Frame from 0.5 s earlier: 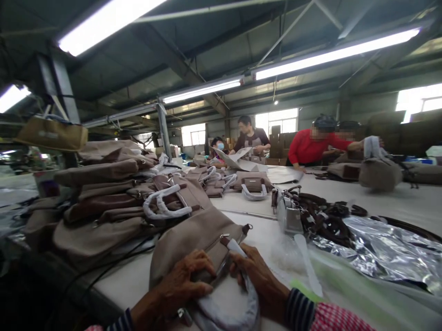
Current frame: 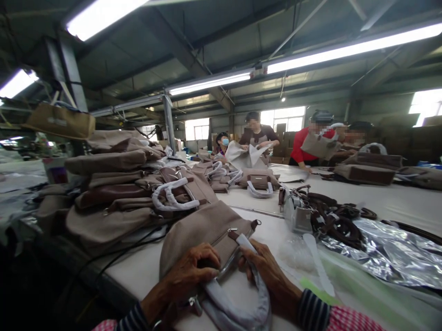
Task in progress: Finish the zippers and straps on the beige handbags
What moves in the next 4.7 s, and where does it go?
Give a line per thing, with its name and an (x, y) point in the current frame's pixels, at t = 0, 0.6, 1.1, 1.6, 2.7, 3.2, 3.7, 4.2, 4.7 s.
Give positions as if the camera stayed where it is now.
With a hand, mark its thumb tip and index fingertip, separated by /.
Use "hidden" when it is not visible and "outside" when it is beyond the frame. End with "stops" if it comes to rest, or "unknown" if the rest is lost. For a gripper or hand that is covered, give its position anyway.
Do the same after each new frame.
beige handbag with white-wrapped handles: (206, 250) (208, 251) (205, 258) (206, 259) (215, 234) (213, 268) (209, 266) (207, 271) (206, 274)
left hand: (217, 276)/(219, 272) (215, 276)/(219, 274) outside/(233, 315) (218, 243)/(215, 259) unknown
right hand: (243, 245)/(242, 257) (243, 245)/(241, 256) (244, 246)/(241, 258) (246, 242)/(242, 248) (241, 254)/(239, 249) (246, 254)/(240, 244) (245, 253)/(243, 248) (254, 262)/(248, 249) (253, 265)/(250, 256)

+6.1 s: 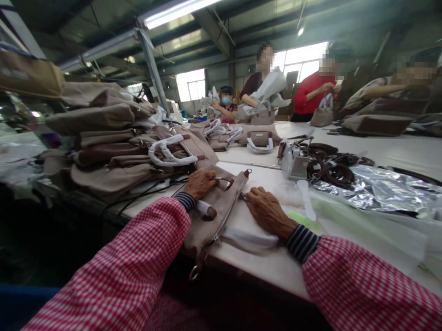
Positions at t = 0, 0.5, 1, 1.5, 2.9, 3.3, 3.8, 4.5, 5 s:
beige handbag with white-wrapped handles: (214, 207) (216, 209) (212, 210) (216, 211) (210, 216) (207, 212) (221, 222) (215, 224) (211, 230)
left hand: (217, 180)/(213, 182) (218, 180)/(213, 181) (218, 180)/(213, 180) (216, 181)/(214, 183) (229, 197)/(240, 202) (213, 186)/(216, 199) (225, 203)/(228, 208) (219, 196)/(218, 206) (220, 197)/(221, 206)
right hand: (248, 203)/(247, 204) (219, 243)/(226, 244) (217, 238)/(223, 246) (250, 173)/(253, 176) (228, 231)/(221, 226) (241, 222)/(244, 228) (263, 230)/(261, 235) (256, 223)/(259, 229) (232, 213)/(231, 207)

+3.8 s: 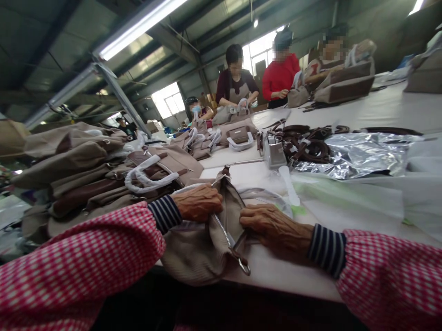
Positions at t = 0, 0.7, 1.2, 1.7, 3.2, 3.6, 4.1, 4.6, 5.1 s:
beige handbag with white-wrapped handles: (207, 234) (199, 240) (197, 248) (210, 245) (203, 239) (199, 247) (198, 255) (200, 253) (189, 250)
left hand: (210, 213)/(214, 216) (198, 209)/(199, 219) (199, 210)/(202, 219) (185, 297)/(190, 261) (232, 163)/(227, 184) (186, 227)/(184, 218) (210, 215)/(225, 198) (225, 239)/(239, 217) (177, 243)/(180, 243)
right hand: (251, 229)/(250, 236) (242, 225)/(246, 230) (217, 222)/(216, 215) (222, 202)/(214, 203) unknown

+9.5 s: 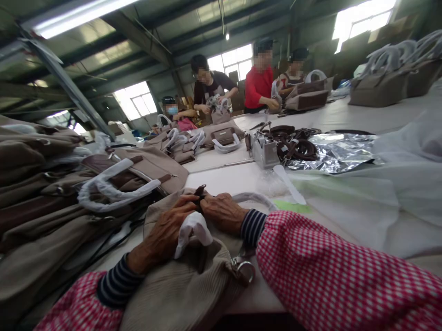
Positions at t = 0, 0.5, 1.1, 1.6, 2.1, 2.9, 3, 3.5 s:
beige handbag with white-wrapped handles: (188, 265) (185, 266) (192, 263) (195, 256) (198, 264) (197, 263) (198, 261) (202, 262)
small green paper slip: hidden hidden hidden hidden hidden (257, 185) (232, 198) hidden
right hand: (208, 212)/(206, 211) (214, 226)/(214, 227) (212, 234)/(210, 231) (213, 229)/(212, 226) (277, 201)/(277, 207) (262, 189)/(264, 196) (239, 201)/(240, 208) (207, 215)/(209, 221)

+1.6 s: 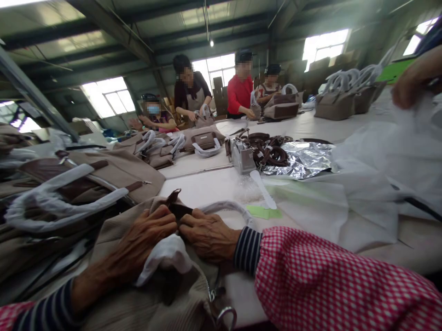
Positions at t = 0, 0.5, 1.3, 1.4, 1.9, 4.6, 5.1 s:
beige handbag with white-wrapped handles: (162, 274) (165, 284) (163, 283) (163, 280) (170, 280) (166, 278) (163, 303)
small green paper slip: hidden hidden (231, 192) (205, 207) hidden hidden hidden
left hand: (180, 237)/(171, 246) (174, 230)/(168, 244) (172, 232)/(169, 248) (172, 232)/(169, 248) (178, 231)/(176, 242) (163, 228)/(148, 251) (169, 235)/(139, 261)
right hand: (186, 241)/(185, 237) (250, 208)/(251, 213) (235, 197)/(237, 204) (212, 210)/(213, 217) (180, 226)/(181, 233) (183, 239)/(188, 238) (188, 230)/(187, 227)

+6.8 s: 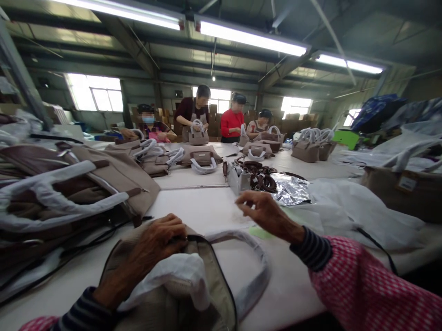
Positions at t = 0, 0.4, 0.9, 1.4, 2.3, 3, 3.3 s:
beige handbag with white-wrapped handles: (169, 285) (170, 288) (172, 290) (171, 293) (173, 296) (171, 298) (172, 299)
right hand: (241, 206)/(237, 208) (262, 178)/(261, 179) (248, 203)/(242, 203) (245, 200)/(244, 204) (239, 213)/(239, 214) (241, 218)/(245, 221) (263, 257)/(267, 263)

